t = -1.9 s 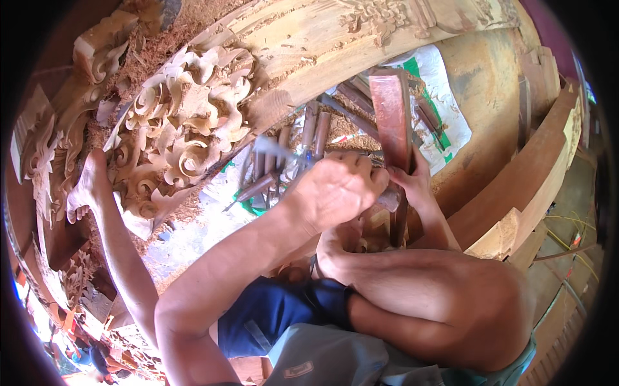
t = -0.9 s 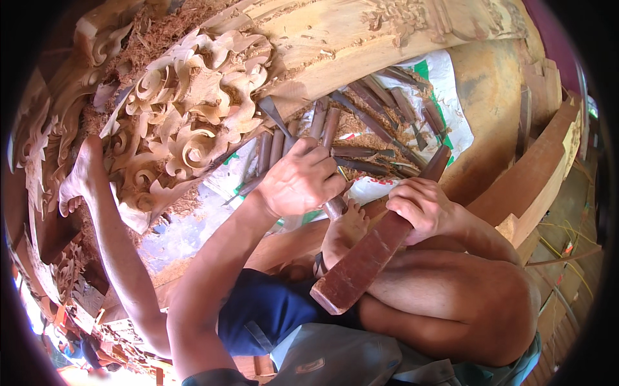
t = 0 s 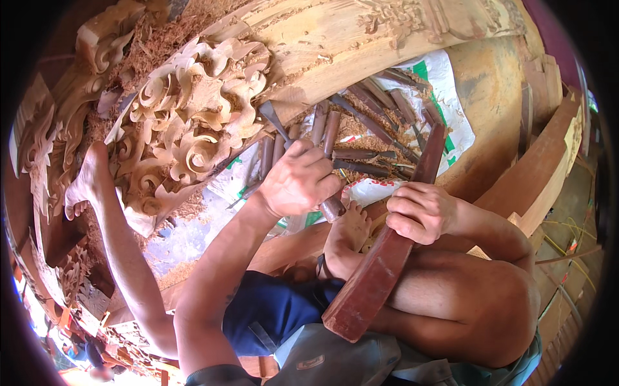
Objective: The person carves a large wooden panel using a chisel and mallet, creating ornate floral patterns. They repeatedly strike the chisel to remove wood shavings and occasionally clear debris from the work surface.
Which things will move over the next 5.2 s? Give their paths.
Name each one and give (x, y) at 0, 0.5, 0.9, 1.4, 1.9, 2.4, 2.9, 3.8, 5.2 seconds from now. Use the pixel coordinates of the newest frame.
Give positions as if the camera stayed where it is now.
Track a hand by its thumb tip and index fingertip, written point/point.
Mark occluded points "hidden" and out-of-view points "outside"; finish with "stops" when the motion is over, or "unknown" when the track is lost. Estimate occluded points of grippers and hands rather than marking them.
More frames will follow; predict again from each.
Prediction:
reddish wooden mallet: (387, 251) (388, 245) (363, 209) (358, 208) (452, 117) (441, 116) outside (481, 101) (395, 227)
narrow wooden-handled chisel: (303, 162) (299, 166) (295, 161) (294, 158) (201, 41) (207, 40) (225, 61) (370, 139) (364, 133)
left hand: (329, 193)/(328, 184) (324, 195)/(322, 178) (317, 194)/(319, 176) (315, 192)/(316, 173) (200, 13)/(202, 12) (247, 13)/(239, 38) (261, 44)/(250, 51) (395, 162)/(404, 144) (380, 178)/(384, 174)
right hand: (394, 226)/(394, 218) (393, 205)/(397, 196) (380, 213)/(388, 190) (377, 206)/(383, 191) (446, 155)/(441, 111) (431, 158)/(423, 126) (382, 37)/outside (457, 144)/(460, 104) (397, 226)/(418, 190)

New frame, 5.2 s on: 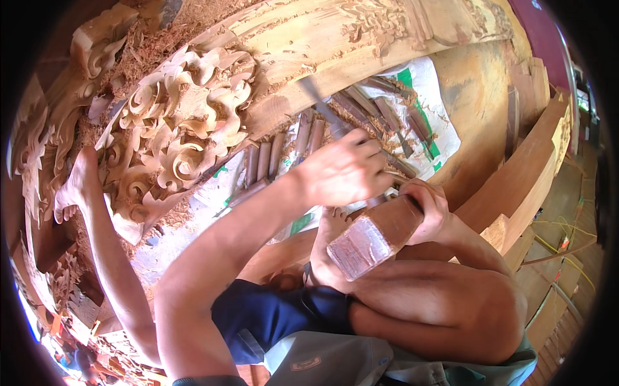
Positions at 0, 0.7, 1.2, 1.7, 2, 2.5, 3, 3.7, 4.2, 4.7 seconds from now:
reddish wooden mallet: (379, 232) (369, 255) (380, 262) (381, 261) (371, 245) (379, 251) (369, 242) (385, 241) (412, 234) (469, 187)
narrow wooden-handled chisel: (346, 140) (288, 172) (280, 175) (284, 171) (282, 171) (280, 170) (258, 171) (283, 165) (360, 143) (332, 119)
left hand: (363, 184)/(367, 179) (311, 198)/(318, 190) (310, 194)/(306, 193) (313, 200)/(310, 192) (309, 201)/(307, 192) (306, 200)/(301, 189) (302, 182)/(293, 178) (315, 173)/(305, 173) (380, 172)/(382, 161) (367, 149)/(362, 128)
right hand: (382, 230)/(401, 194) (377, 242)/(386, 208) (390, 223)/(392, 211) (389, 227)/(390, 210) (384, 219)/(390, 197) (381, 211)/(384, 199) (376, 230)/(388, 199) (376, 219)/(384, 193) (407, 212)/(421, 186) (417, 213)/(431, 183)

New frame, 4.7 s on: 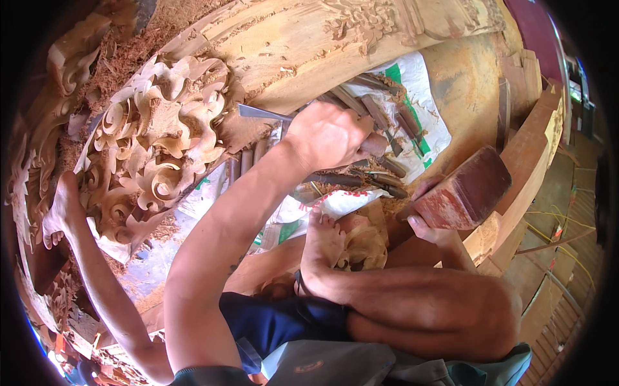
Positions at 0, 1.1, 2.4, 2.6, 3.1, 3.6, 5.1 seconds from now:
reddish wooden mallet: (462, 193) (454, 175) (416, 169) (415, 172) (413, 173) (416, 161) hidden
narrow wooden-handled chisel: (314, 128) (273, 199) (283, 204) (293, 200) stops
wide flat-bladed chisel: hidden (231, 189) (231, 189) (231, 189) (232, 180) (250, 185) (267, 376)
left hand: (354, 156)/(348, 135) (298, 190)/(289, 178) (307, 193)/(289, 180) (251, 173)/(235, 163) (244, 168)/(215, 150) (256, 170)/(239, 154) (282, 348)/(278, 352)
right hand: (408, 220)/(422, 188) (440, 175)/(452, 141) (394, 173)/(412, 139) (391, 177)/(412, 144) (398, 172)/(410, 158) (398, 163)/(413, 142) (238, 76)/(248, 38)

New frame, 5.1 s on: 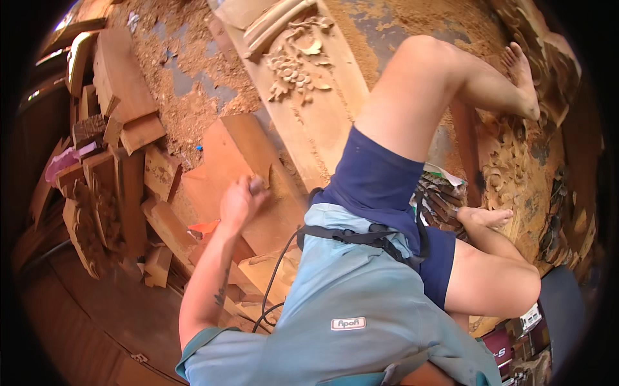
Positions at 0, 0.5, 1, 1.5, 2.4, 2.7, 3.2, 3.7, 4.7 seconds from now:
reddish wooden mallet: hidden (480, 294) (464, 293) (446, 305) (440, 284) (442, 295) (444, 282) (444, 273) (455, 262)
wide flat-bladed chisel: (254, 187) (287, 164) (537, 282) (513, 312) (508, 269) (505, 258) (505, 259) (509, 255) (528, 289)
left hand: (266, 193)/(251, 184) (267, 160)/(259, 158) (510, 238)/(520, 232) (475, 276)/(487, 273) (461, 256)/(466, 262) (458, 247)/(466, 253) (464, 256)/(472, 265) (466, 249)/(474, 248) (503, 251)/(511, 248)
right hand: (513, 231)/(515, 226) (518, 235)/(508, 233) (502, 236)/(500, 228) (499, 229)/(498, 223) (442, 266)/(447, 270) (444, 277)/(451, 280) (443, 283)/(458, 283) (440, 275)/(457, 272) (441, 278)/(457, 277)

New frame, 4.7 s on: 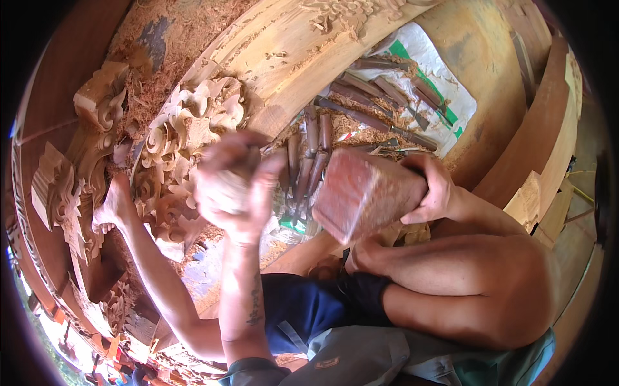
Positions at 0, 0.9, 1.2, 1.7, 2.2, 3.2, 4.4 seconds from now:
reddish wooden mallet: (368, 193) (387, 210) (392, 227) (456, 209) (484, 198) (421, 180) (472, 113)
wide flat-bladed chisel: (234, 174) (274, 158) (267, 156) (264, 146) (255, 131) (277, 148) (305, 66)
left hand: (277, 158)/(252, 153) (329, 159)/(304, 150) (326, 159)/(298, 147) (303, 125)/(279, 131) (289, 114)/(271, 121) (322, 151)/(309, 137) (335, 33)/(319, 28)
right hand: (397, 222)/(401, 161) (394, 236)/(403, 169) (393, 235)/(402, 171) (399, 181)/(397, 144) (399, 190)/(405, 138) (386, 204)/(392, 158) (467, 135)/(466, 117)

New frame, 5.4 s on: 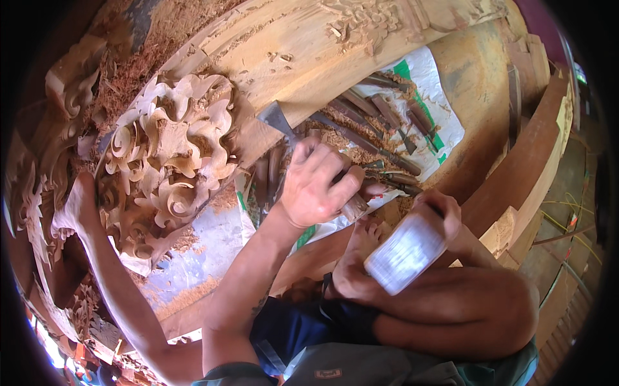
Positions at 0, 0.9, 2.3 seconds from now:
reddish wooden mallet: (408, 249) (399, 253) (450, 141)
wide flat-bladed chisel: (314, 162) (311, 158) (214, 85)
left hand: (370, 187)/(359, 172) (350, 162)/(342, 163) (227, 33)/(209, 48)
right hand: (405, 243)/(419, 202) (383, 226)/(398, 194) (462, 211)/(450, 143)

